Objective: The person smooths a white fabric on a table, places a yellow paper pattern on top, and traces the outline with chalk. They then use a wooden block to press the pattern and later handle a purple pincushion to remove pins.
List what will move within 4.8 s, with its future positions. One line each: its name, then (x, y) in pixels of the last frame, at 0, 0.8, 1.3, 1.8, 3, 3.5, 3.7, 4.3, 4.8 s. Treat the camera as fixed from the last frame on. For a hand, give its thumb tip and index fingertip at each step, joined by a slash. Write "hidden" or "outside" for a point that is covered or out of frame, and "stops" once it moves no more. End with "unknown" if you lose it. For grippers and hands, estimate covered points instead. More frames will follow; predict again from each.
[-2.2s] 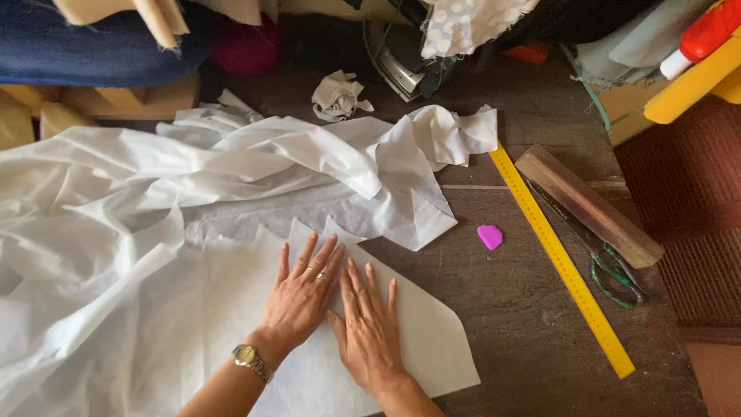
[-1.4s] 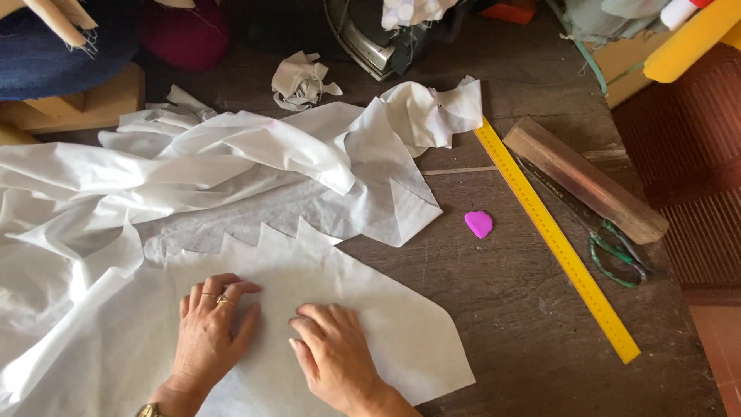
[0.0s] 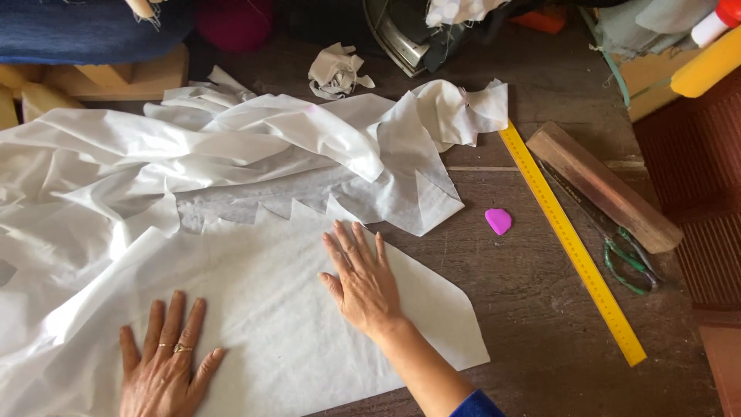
white fabric: (214, 229) (212, 236) (208, 236) (207, 235) (197, 240) (197, 240) (197, 240) (222, 227) (182, 219)
left hand: (221, 353)/(200, 300) (262, 296)/(255, 249) (328, 279)/(335, 241) (333, 278)/(332, 235) (169, 358)/(141, 315) outside outside (151, 319)/(166, 310) outside
right hand: (321, 275)/(325, 233) (312, 291)/(319, 250) (317, 300)/(329, 257) (444, 318)/(458, 283) (406, 304)/(411, 270) unknown

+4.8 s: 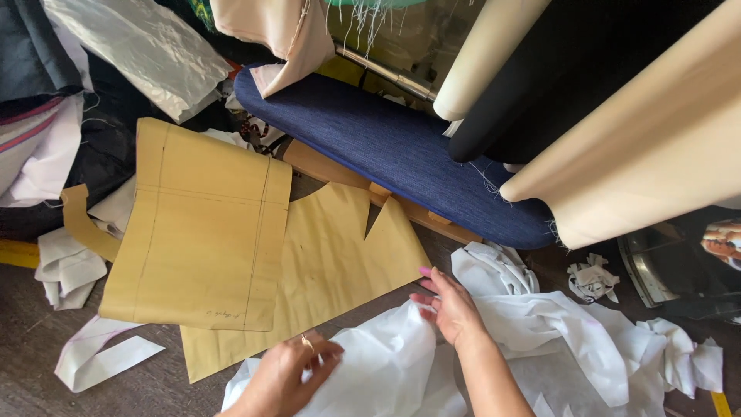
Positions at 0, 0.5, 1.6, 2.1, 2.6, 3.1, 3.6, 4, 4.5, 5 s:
white fabric: (486, 376) (455, 392) (406, 362) (406, 362) (406, 362) (413, 366) (430, 397) (439, 411) (442, 404) (442, 387)
yellow paper pattern with V-shaped notch: (315, 264) (319, 276) outside outside outside outside stops
left hand: (340, 366)/(344, 363) outside/(365, 411) outside outside outside outside outside outside outside outside/(516, 415)
right hand: (435, 269)/(421, 270) (423, 285)/(396, 275) outside outside outside outside outside outside outside outside

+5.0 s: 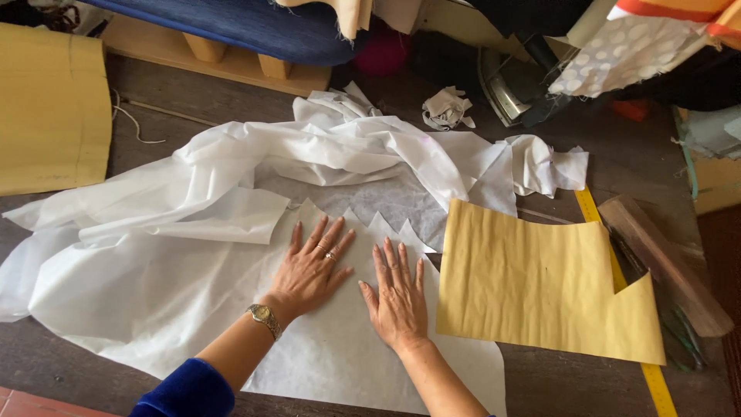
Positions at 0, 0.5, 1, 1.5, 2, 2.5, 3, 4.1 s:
white fabric: (289, 226) (290, 228) (287, 233) (288, 228) (286, 208) stops
yellow paper pattern with V-shaped notch: (544, 281) (544, 281) (544, 281) (544, 281) (527, 284) (540, 287) (547, 289) (562, 295)
left hand: (351, 268)/(351, 229) (355, 273)/(356, 232) (358, 313)/(362, 271) (367, 340)/(369, 289) (410, 301)/(411, 279) (450, 259)/(446, 274) (497, 267)/(477, 270) (517, 309)/(491, 300)
right hand: (361, 284)/(376, 247) (391, 275)/(418, 249) (372, 330)/(386, 290) (445, 380)/(459, 341) (669, 381)/(665, 371) (641, 356)/(625, 358) (628, 349)/(611, 355) (634, 357)/(616, 359)

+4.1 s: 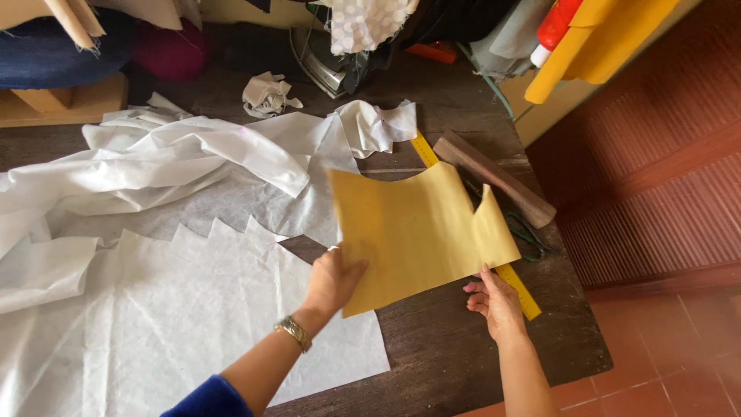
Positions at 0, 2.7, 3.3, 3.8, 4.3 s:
yellow paper pattern with V-shaped notch: (417, 235) (199, 339) (200, 338) (207, 337) (207, 336)
left hand: (371, 263)/(351, 264) outside outside outside outside

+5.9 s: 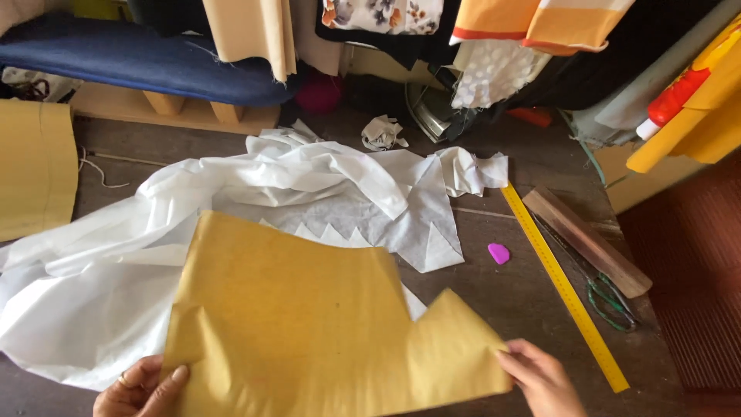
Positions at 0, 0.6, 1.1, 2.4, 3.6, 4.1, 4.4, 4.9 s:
yellow paper pattern with V-shaped notch: (324, 330) (285, 326) (279, 328) (280, 327) (270, 326) stops
left hand: (179, 370)/(167, 364) (153, 341)/(158, 339) (136, 350)/(136, 344) (375, 416)/(386, 357) (391, 406)/(377, 353) (394, 414)/(391, 365) stops
right hand: (500, 357)/(497, 356) (426, 380)/(440, 390) (414, 373)/(425, 385) (421, 342)/(413, 315) (413, 335)/(405, 312) (425, 339)/(422, 321) (428, 333)/(421, 315) (438, 351)/(439, 349)

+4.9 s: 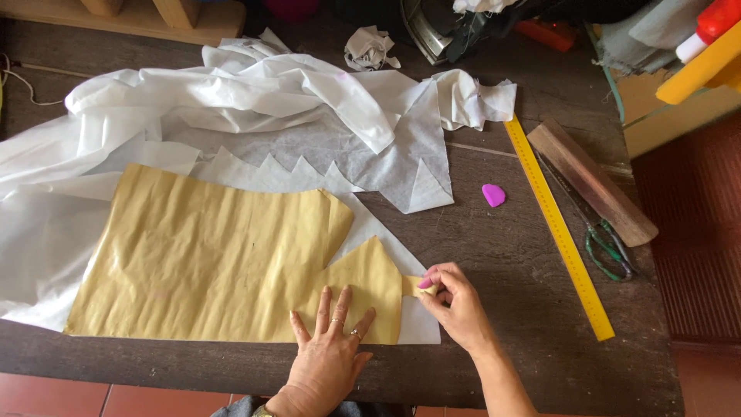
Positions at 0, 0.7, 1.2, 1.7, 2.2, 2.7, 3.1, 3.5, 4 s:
yellow paper pattern with V-shaped notch: (237, 264) (239, 262) (240, 261) (242, 260) (232, 259) (259, 273) (238, 260) stops
left hand: (369, 356)/(372, 310) (339, 349)/(369, 308) (359, 342)/(369, 308) (360, 339)/(370, 308) (350, 233)/(351, 213) (350, 226)/(357, 214) (328, 238)/(338, 207) (115, 258)/(72, 248) (134, 262)/(104, 255)
right hand: (421, 294)/(423, 292) (415, 286)/(415, 279) (411, 287)/(417, 280) (393, 282)/(409, 275) (397, 285)/(405, 273) (398, 286)/(407, 274) (396, 285)/(405, 273) (393, 281)/(410, 277) (394, 281)/(410, 276)

